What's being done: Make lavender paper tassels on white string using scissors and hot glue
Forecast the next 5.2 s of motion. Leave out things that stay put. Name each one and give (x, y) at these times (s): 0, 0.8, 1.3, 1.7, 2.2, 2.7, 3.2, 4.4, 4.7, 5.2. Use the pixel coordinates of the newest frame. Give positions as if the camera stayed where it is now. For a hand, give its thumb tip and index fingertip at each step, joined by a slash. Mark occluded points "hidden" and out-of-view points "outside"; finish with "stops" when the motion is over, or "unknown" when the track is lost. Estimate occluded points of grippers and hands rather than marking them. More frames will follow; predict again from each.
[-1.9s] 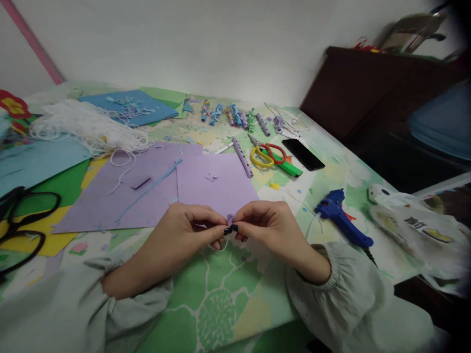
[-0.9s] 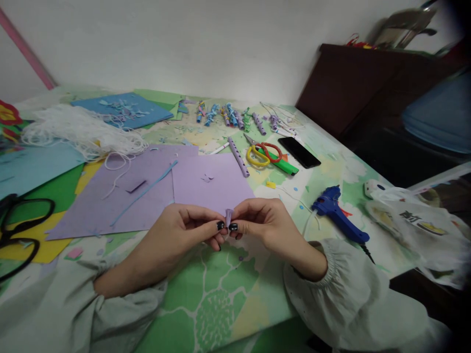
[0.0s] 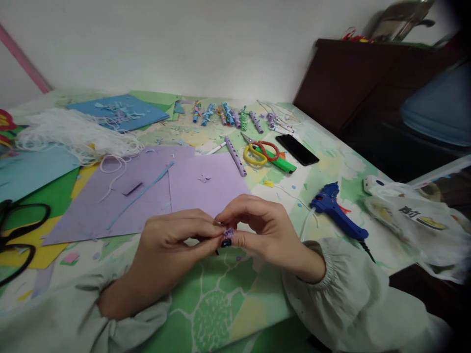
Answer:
lavender paper tassel on white string: (228, 233) (226, 211) (223, 226) (217, 205) (216, 192) (217, 197) (217, 214) (221, 219) (220, 208) (231, 206)
left hand: (220, 235)/(225, 243) (212, 220)/(223, 191) (217, 229)/(233, 222) (208, 208)/(206, 203) (202, 200)/(200, 197) (204, 203)/(200, 198) (217, 216)/(212, 210) (215, 222)/(222, 219) (209, 216)/(212, 217) (209, 222)/(213, 225)
right hand: (223, 239)/(217, 226) (225, 213)/(222, 212) (214, 235)/(215, 237) (233, 206)/(230, 214) (272, 164)/(254, 173) (283, 159)/(263, 164) (224, 218)/(215, 211) (225, 221)/(223, 221) (231, 204)/(228, 205) (229, 197)/(223, 200)

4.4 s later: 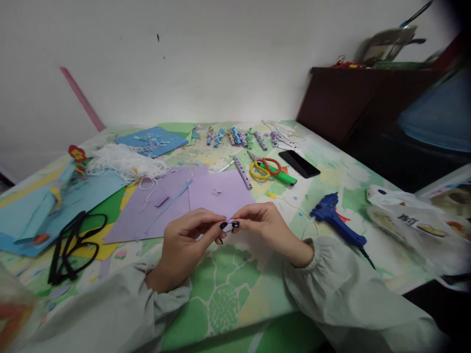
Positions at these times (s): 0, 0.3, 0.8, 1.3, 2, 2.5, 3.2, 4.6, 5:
lavender paper tassel on white string: (229, 223) (229, 215) (239, 215) (238, 208) (235, 224) (241, 206) (221, 183) stops
small folded lavender paper piece: (161, 201) (161, 201) (161, 201) (161, 201) (161, 201) (161, 201) hidden (193, 192) (229, 202)
scissors with yellow and red handles: (262, 168) (262, 168) (262, 168) (262, 168) (262, 168) (262, 168) (262, 168) (260, 185) (254, 192)
left hand: (225, 224)/(229, 222) (220, 220)/(223, 221) (220, 227)/(224, 230) (221, 227)/(226, 237) (209, 220)/(214, 227) (209, 220)/(213, 227) (155, 198)/(154, 199) (194, 196)/(185, 187) (227, 202)/(216, 193)
right hand: (232, 224)/(231, 225) (237, 211)/(235, 212) (237, 207)/(231, 210) (238, 196)/(234, 200) (232, 218)/(227, 221) (244, 202)/(239, 205) (239, 157)/(240, 152) (264, 192)/(264, 177) (244, 209)/(229, 188)

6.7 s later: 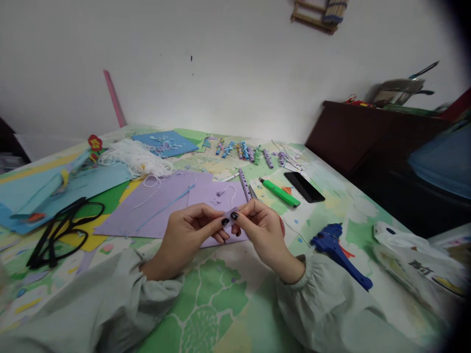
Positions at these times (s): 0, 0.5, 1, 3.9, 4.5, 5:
small folded lavender paper piece: (230, 217) (229, 217) (229, 219) hidden (244, 210) (246, 211)
right hand: (233, 213)/(242, 220) (231, 212)/(242, 220) (228, 216)/(230, 220) unknown

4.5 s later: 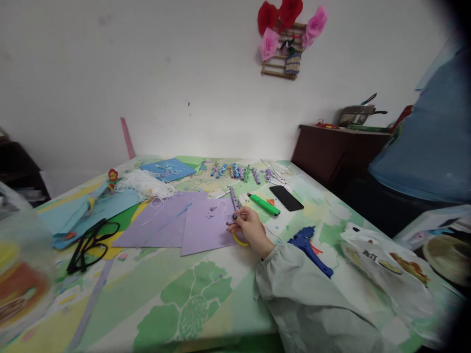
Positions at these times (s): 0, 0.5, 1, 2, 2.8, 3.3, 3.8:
small folded lavender paper piece: (231, 220) (229, 219) (222, 224) (216, 217) (217, 221) stops
right hand: (232, 210)/(229, 210) (228, 213)/(235, 216) (219, 223)/(226, 222) (235, 219)/(238, 221) (224, 221)/(226, 220) (221, 219)/(225, 222) (221, 219)/(225, 222)

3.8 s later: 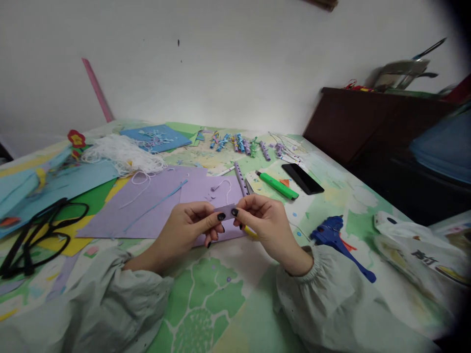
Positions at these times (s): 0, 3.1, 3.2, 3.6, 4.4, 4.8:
small folded lavender paper piece: (226, 212) (213, 202) (212, 199) (211, 197) (201, 186) (206, 189)
scissors with yellow and red handles: (253, 218) (253, 218) (253, 218) (257, 214) (249, 231) (246, 236)
left hand: (229, 218)/(223, 227) (221, 204)/(223, 213) (220, 202)/(223, 212) (215, 203)/(208, 213) (205, 193)/(205, 197) (211, 197)/(210, 204)

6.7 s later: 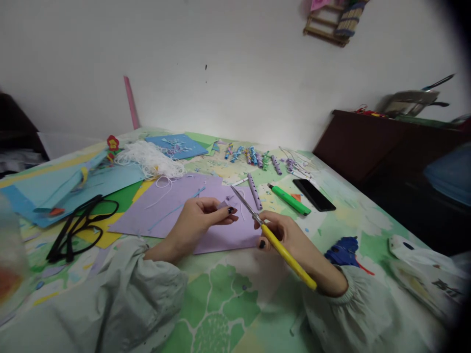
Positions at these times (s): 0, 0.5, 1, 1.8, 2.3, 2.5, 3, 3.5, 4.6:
small folded lavender paper piece: (224, 206) (234, 227) (245, 247) (232, 204) stops
scissors with yellow and red handles: (271, 235) (268, 232) (266, 239) (268, 244) (268, 245) (268, 245) (267, 245) (270, 237) (266, 244)
left hand: (237, 210)/(232, 215) (248, 235)/(237, 238) (248, 258)/(245, 269) (238, 212)/(237, 217) (238, 211)/(238, 218) (236, 212)/(236, 218) (238, 212)/(236, 220) (238, 212)/(235, 214) (239, 212)/(238, 216)
right hand: (251, 245)/(261, 236) (248, 239)/(255, 223) (251, 246)/(249, 231) (246, 249)/(257, 238) (246, 249)/(257, 240) (245, 249)/(256, 241) (246, 249)/(261, 245) (248, 241)/(263, 237) (247, 247)/(257, 242)

